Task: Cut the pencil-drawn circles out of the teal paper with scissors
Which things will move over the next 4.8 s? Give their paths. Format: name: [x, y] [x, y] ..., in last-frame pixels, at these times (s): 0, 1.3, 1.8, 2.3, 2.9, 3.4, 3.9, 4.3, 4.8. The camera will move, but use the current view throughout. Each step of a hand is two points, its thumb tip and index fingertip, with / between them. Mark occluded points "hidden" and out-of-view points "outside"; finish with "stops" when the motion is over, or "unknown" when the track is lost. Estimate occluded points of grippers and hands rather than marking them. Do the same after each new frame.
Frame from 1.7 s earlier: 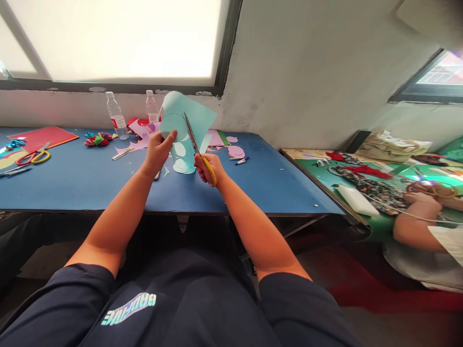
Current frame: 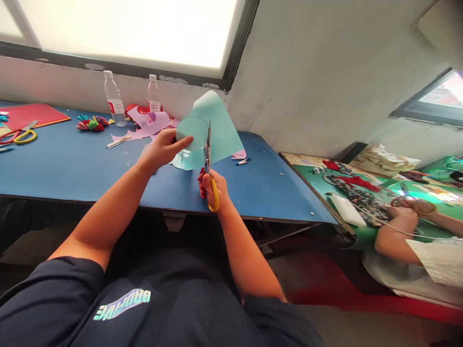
left hand: [197, 141]/[179, 149] [201, 152]/[175, 153] [200, 152]/[179, 155] [199, 151]/[179, 156] [199, 150]/[178, 154] [199, 149]/[176, 153] stops

